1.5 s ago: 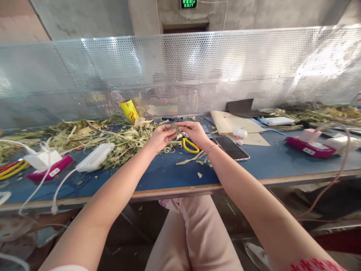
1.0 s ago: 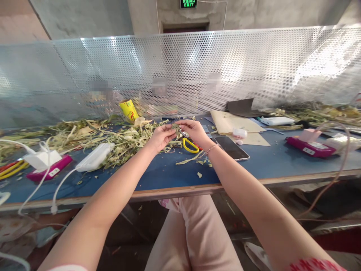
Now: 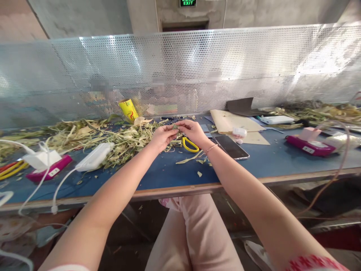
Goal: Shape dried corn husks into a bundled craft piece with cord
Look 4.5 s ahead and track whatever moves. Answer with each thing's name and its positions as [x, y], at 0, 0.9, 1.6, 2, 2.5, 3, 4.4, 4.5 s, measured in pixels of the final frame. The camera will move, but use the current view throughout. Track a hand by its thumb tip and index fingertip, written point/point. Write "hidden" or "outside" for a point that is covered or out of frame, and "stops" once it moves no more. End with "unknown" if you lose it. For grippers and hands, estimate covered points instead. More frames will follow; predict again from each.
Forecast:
left hand: [178, 131]/[175, 128] [176, 129]/[172, 128] [176, 129]/[173, 126] [175, 129]/[173, 127] [175, 130]/[173, 128] [175, 129]/[170, 128] [170, 126]/[167, 125] [170, 126]/[167, 125]

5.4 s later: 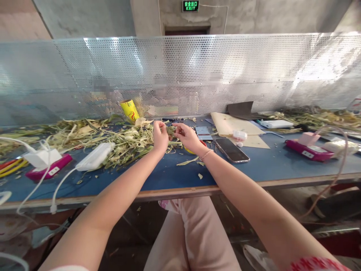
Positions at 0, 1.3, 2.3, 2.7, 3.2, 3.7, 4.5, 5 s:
small green corn husk bundle: [171, 131] [174, 132] [177, 131] [177, 131] [176, 132] [178, 131] [187, 131] [184, 130]
left hand: [167, 125]/[163, 126] [169, 125]/[168, 127] [177, 126]/[174, 128] [177, 127]/[173, 129] [173, 126]/[169, 129] [176, 126]/[172, 129] [184, 133]/[183, 136] [181, 132]/[179, 133]
right hand: [174, 134]/[170, 126] [177, 124]/[179, 133] [179, 124]/[183, 132] [178, 125]/[184, 131] [176, 126]/[184, 130] [181, 123]/[188, 128] [187, 121]/[192, 125] [184, 121]/[191, 126]

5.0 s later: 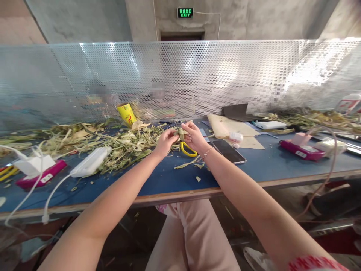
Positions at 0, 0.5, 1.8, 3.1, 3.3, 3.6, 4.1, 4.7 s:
small green corn husk bundle: [181, 133] [176, 134] [172, 136] stops
left hand: [179, 135]/[177, 136] [172, 131]/[171, 136] [166, 131]/[166, 135] [168, 128]/[167, 133] [167, 127]/[166, 133] [172, 129]/[168, 133] [171, 127]/[167, 133] [170, 127]/[165, 134]
right hand: [181, 124]/[188, 129] [177, 127]/[183, 132] [172, 132]/[177, 137] [172, 129]/[180, 135] [173, 129]/[180, 135] [176, 127]/[184, 133] [175, 129]/[181, 135] [174, 128]/[180, 135]

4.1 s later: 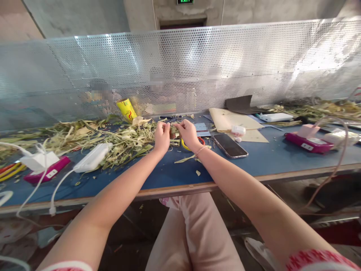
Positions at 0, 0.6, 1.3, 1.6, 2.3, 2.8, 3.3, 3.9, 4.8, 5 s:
left hand: [170, 122]/[167, 128] [169, 122]/[165, 128] [165, 122]/[163, 128] [165, 121]/[164, 127] [178, 129]/[171, 131] [177, 133]/[171, 127] [176, 135]/[172, 125] [175, 127]/[172, 132] [168, 124]/[171, 131] [166, 123]/[168, 132]
right hand: [175, 124]/[181, 130] [173, 122]/[180, 129] [170, 125]/[178, 130] [171, 124]/[179, 130] [180, 119]/[187, 126] [180, 117]/[189, 126] [179, 118]/[187, 126] [176, 119]/[180, 128] [172, 126]/[179, 132] [171, 127]/[178, 132]

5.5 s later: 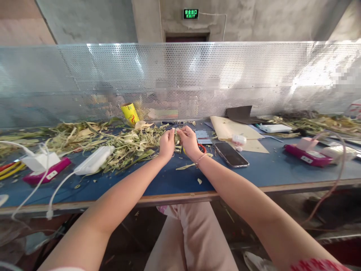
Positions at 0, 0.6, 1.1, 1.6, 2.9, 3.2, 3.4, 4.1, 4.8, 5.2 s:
left hand: [174, 127]/[173, 138] [170, 126]/[170, 138] [168, 126]/[169, 138] [168, 126]/[170, 137] [174, 131]/[174, 133] [180, 134]/[177, 135] [179, 135]/[176, 136] [178, 136]/[177, 135] [177, 130]/[170, 140] [176, 131]/[170, 140]

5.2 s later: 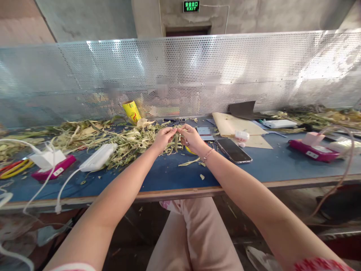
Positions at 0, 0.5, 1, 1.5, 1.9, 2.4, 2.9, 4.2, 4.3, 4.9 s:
left hand: [178, 128]/[172, 137] [169, 128]/[171, 127] [183, 134]/[182, 136] [182, 135]/[184, 136] [177, 132]/[178, 129] [182, 136]/[178, 132] [180, 136]/[179, 133] [176, 129]/[173, 131] [177, 129]/[173, 131] [177, 128]/[173, 134]

